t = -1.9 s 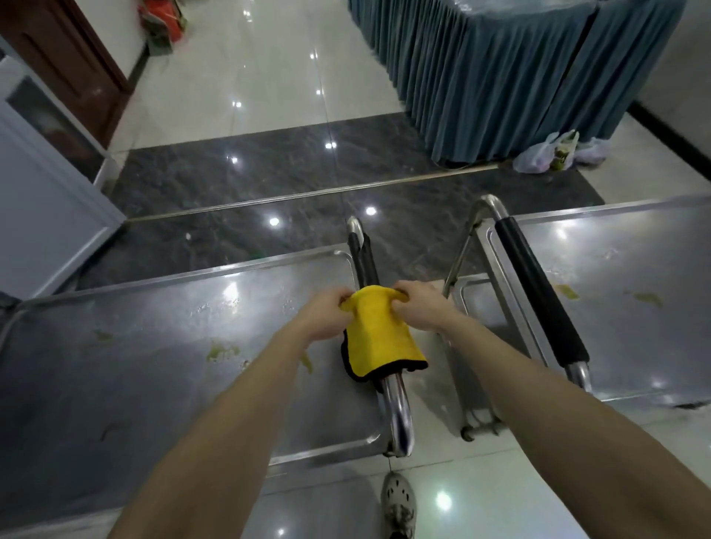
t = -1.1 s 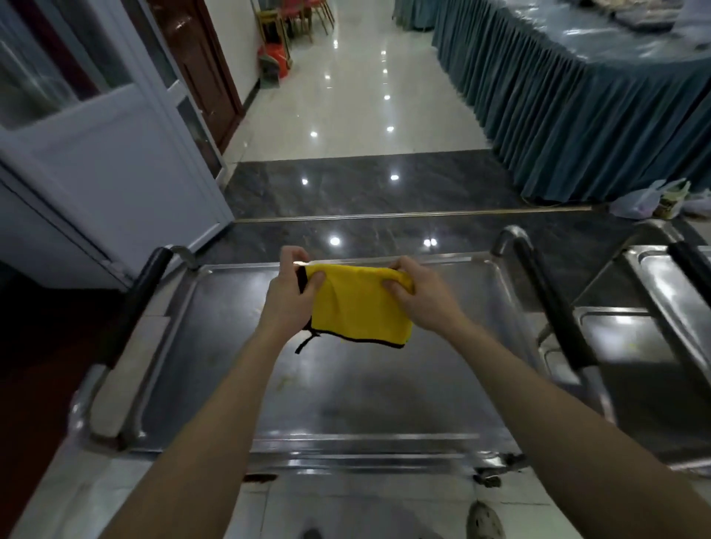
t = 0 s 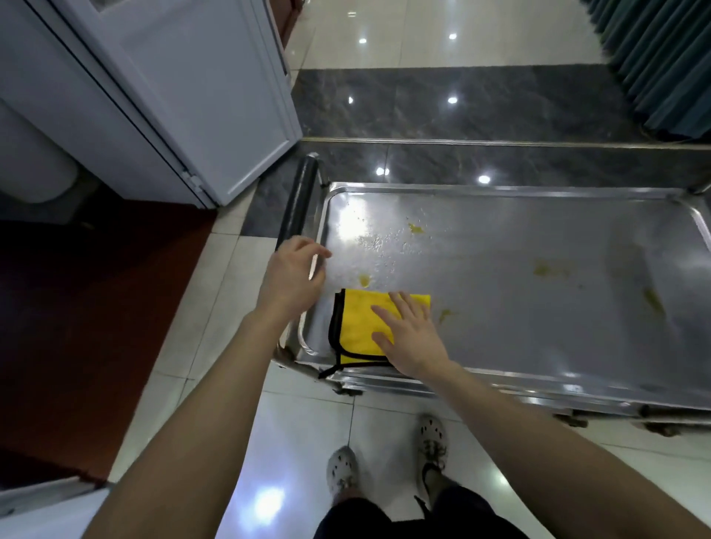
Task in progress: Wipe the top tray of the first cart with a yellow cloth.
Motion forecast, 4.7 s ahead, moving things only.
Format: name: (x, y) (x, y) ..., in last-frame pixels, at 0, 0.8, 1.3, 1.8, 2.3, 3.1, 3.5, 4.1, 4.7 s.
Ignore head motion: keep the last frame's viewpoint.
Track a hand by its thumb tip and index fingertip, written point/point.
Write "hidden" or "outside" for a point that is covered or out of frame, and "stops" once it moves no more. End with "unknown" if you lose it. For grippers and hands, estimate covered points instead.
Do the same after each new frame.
yellow cloth with black trim: (378, 327) (402, 260) (354, 229) (369, 263) (354, 236) (472, 328) (500, 290) (452, 268) (447, 261)
left hand: (320, 264)/(326, 255) (303, 242)/(299, 200) (304, 237)/(298, 198) (304, 238)/(298, 199) (304, 233)/(299, 195) (360, 273)/(357, 224) (404, 305)/(392, 236) (404, 307)/(391, 234) (400, 302)/(390, 232)
right hand: (375, 332)/(376, 304) (370, 268)/(393, 241) (323, 243)/(338, 222) (340, 281)/(355, 253) (320, 253)/(338, 229) (429, 332)/(461, 303) (467, 293)/(482, 267) (426, 287)/(429, 259) (417, 268)/(427, 244)

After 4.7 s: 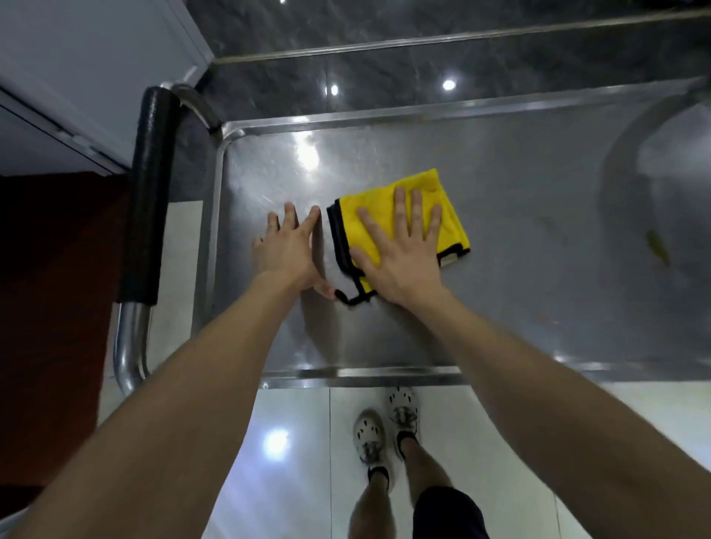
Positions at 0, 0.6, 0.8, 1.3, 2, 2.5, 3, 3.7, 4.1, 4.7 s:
yellow cloth with black trim: (399, 230) (541, 341) (541, 339) (693, 327) (586, 270) (624, 132) (587, 259) (649, 128) (586, 235) (587, 320)
left hand: (340, 299)/(314, 200) (350, 298)/(351, 233) (447, 323)/(452, 280) (540, 324)/(519, 265) (524, 321)/(481, 249) (529, 316)/(487, 244) (535, 319)/(490, 248) (532, 320)/(490, 244) (532, 318)/(489, 246) (460, 334)/(417, 254)
right hand: (359, 246)/(370, 209) (499, 351)/(521, 307) (494, 351)/(517, 304) (648, 342)/(665, 292) (559, 307)/(544, 264) (576, 136)/(592, 105) (554, 286)/(550, 243) (603, 132)/(620, 97) (543, 255)/(551, 213) (531, 336)/(547, 290)

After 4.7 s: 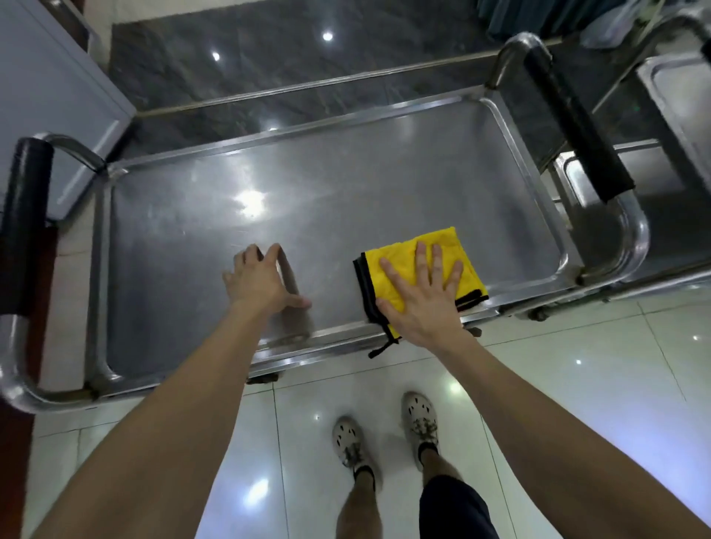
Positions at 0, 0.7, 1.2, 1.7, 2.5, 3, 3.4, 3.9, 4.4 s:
yellow cloth with black trim: (420, 279) (326, 159) (363, 290) (302, 230) (257, 309) (249, 310) (189, 196) (139, 287) (216, 329)
left hand: (316, 305)/(277, 246) (315, 300)/(277, 240) (269, 323)/(262, 254) (207, 313)/(178, 289) (184, 318)/(156, 299) (36, 278)/outside (31, 293)/outside (31, 296)/outside (51, 298)/outside
right hand: (382, 300)/(388, 261) (289, 177)/(297, 152) (330, 318)/(327, 280) (270, 256)/(268, 222) (245, 352)/(221, 326) (237, 355)/(209, 326) (176, 229)/(157, 206) (113, 336)/(97, 308) (214, 376)/(183, 347)

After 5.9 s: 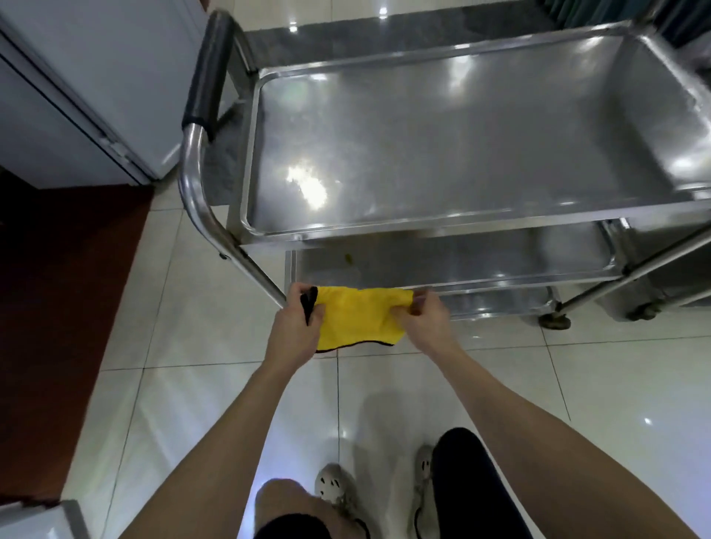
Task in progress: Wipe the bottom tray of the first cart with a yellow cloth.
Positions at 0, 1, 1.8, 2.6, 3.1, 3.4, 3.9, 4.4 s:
yellow cloth with black trim: (358, 317) (354, 285) (329, 271) (331, 267) (418, 266) (418, 268) (392, 242) (469, 239)
left hand: (321, 304)/(313, 292) (284, 271)/(276, 272) (277, 268)/(273, 288) (275, 269)/(274, 285) (321, 281)/(309, 273) (347, 257)/(331, 239) (346, 261)/(331, 241) (343, 262)/(328, 242)
right hand: (394, 312)/(407, 301) (330, 292)/(340, 264) (300, 281)/(312, 252) (304, 276)/(314, 247) (391, 268)/(403, 241) (389, 275)/(401, 245) (364, 250)/(375, 225) (443, 240)/(457, 216)

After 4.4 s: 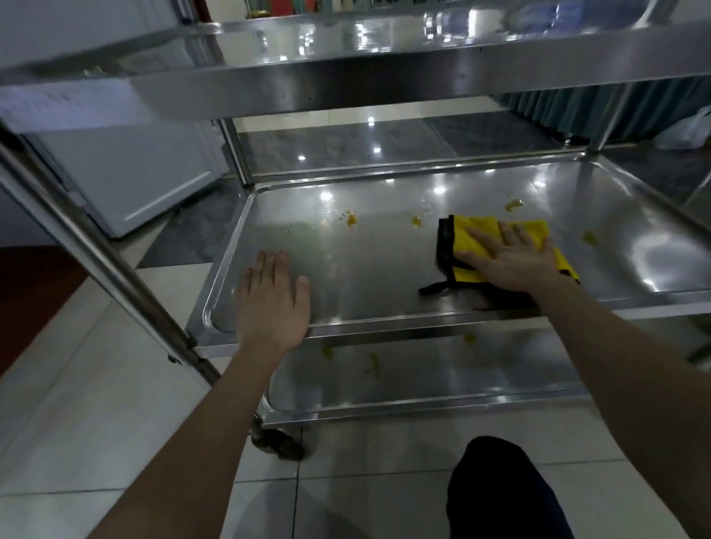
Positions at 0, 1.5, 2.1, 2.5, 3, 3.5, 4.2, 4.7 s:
yellow cloth with black trim: (501, 252) (547, 250) (527, 239) (574, 247) (653, 244) (528, 247) (532, 265) (513, 255)
left hand: (297, 276)/(280, 253) (462, 241)/(434, 229) (463, 242)/(434, 228) (473, 243)/(444, 230) (472, 244)/(440, 226) (462, 241)/(439, 222) (469, 237)/(444, 223) (380, 259)/(343, 241)
right hand: (460, 249)/(476, 226) (523, 258)/(516, 227) (504, 243)/(505, 216) (534, 245)/(540, 222) (622, 239)/(629, 218) (493, 257)/(493, 227) (503, 277)/(500, 248) (470, 260)/(479, 228)

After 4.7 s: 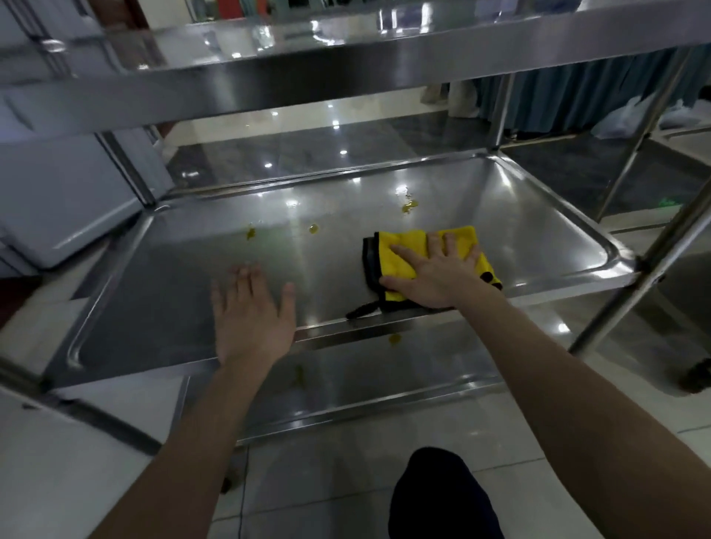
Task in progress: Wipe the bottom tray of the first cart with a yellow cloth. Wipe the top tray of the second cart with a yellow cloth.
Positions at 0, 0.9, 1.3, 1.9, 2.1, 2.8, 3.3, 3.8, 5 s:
yellow cloth with black trim: (428, 266) (345, 290) (266, 298) (235, 313) (233, 314) (146, 284) (132, 345) (138, 367) hidden
left hand: (284, 283)/(251, 265) (191, 290)/(193, 278) (143, 304)/(126, 283) (124, 298)/(123, 277) (80, 341)/(86, 320) outside outside outside unknown
right hand: (382, 275)/(397, 239) (309, 308)/(311, 275) (210, 317)/(230, 278) (191, 331)/(205, 302) (192, 330)/(205, 299) (71, 306)/(119, 265) (76, 379)/(95, 340) (136, 402)/(113, 369) unknown

